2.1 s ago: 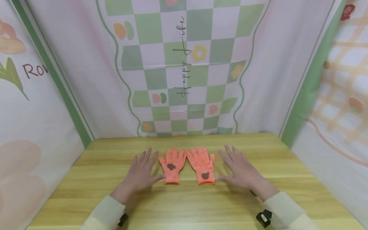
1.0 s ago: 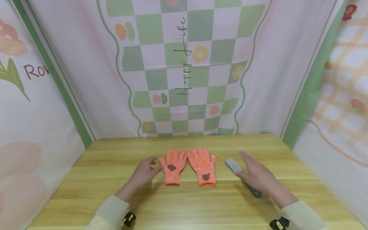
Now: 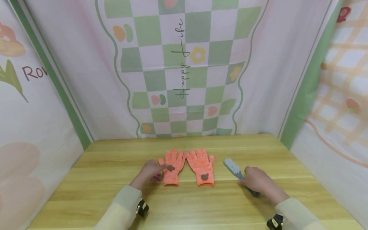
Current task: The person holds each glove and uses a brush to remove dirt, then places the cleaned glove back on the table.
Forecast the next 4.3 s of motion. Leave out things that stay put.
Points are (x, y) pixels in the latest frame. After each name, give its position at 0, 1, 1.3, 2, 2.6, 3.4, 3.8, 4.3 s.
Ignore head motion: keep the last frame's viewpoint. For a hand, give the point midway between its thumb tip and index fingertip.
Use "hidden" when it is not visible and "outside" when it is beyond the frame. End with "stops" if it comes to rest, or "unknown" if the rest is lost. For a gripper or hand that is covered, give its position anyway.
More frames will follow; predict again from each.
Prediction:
left hand: (171, 169) (171, 171) (171, 168) (171, 162) (169, 161) (169, 161) (170, 164) (170, 167)

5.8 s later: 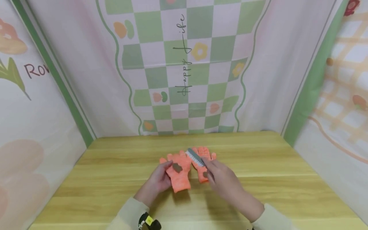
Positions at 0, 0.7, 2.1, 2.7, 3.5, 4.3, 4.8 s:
orange knit glove: (178, 171) (182, 173) (183, 177) (181, 177) stops
gray-blue cleaning brush: (204, 166) (198, 175) (202, 180) (204, 174) (200, 179) (198, 175) (198, 178)
right hand: (212, 165) (205, 174) (209, 180) (210, 176) (207, 179) (206, 176) (206, 180)

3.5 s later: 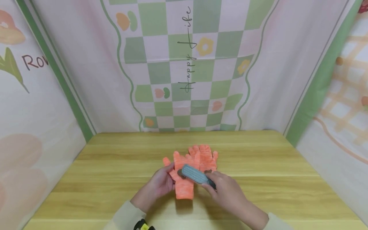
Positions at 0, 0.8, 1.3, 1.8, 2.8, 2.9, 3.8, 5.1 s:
gray-blue cleaning brush: (202, 178) (200, 174) (200, 178) (207, 177) (198, 176) (199, 176) (207, 172) (205, 177)

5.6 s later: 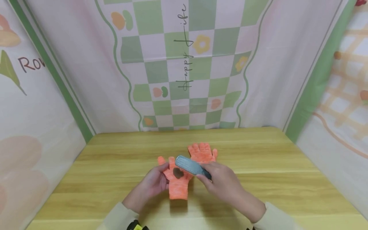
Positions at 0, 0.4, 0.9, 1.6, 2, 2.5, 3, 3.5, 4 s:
gray-blue cleaning brush: (198, 170) (191, 172) (197, 174) (207, 174) (197, 168) (195, 173) (201, 176) (205, 172) (194, 174)
right hand: (205, 171) (199, 176) (203, 173) (214, 178) (205, 170) (203, 175) (209, 179) (212, 177) (202, 178)

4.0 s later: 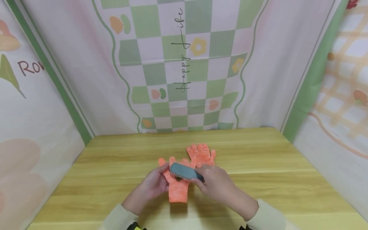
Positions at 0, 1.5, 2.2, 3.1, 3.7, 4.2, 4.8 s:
orange knit glove: (178, 180) (176, 180) (171, 177) (171, 176) (174, 179) (173, 177) (175, 180)
gray-blue cleaning brush: (192, 174) (194, 173) (196, 176) (205, 178) (194, 176) (201, 176) (194, 176)
left hand: (182, 165) (180, 166) (175, 165) (173, 164) (178, 165) stops
right hand: (200, 178) (202, 178) (205, 182) (213, 183) (201, 178) (208, 179) (202, 178)

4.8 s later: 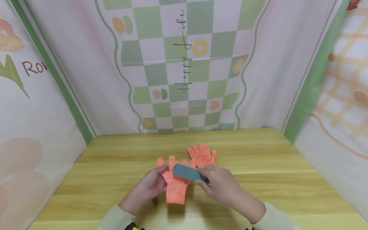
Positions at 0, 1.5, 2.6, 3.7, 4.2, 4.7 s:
gray-blue cleaning brush: (195, 176) (196, 174) (197, 174) (201, 171) (195, 175) (202, 169)
left hand: (179, 167) (182, 173) stops
right hand: (203, 178) (205, 177) (204, 176) (209, 175) (205, 178) (210, 173)

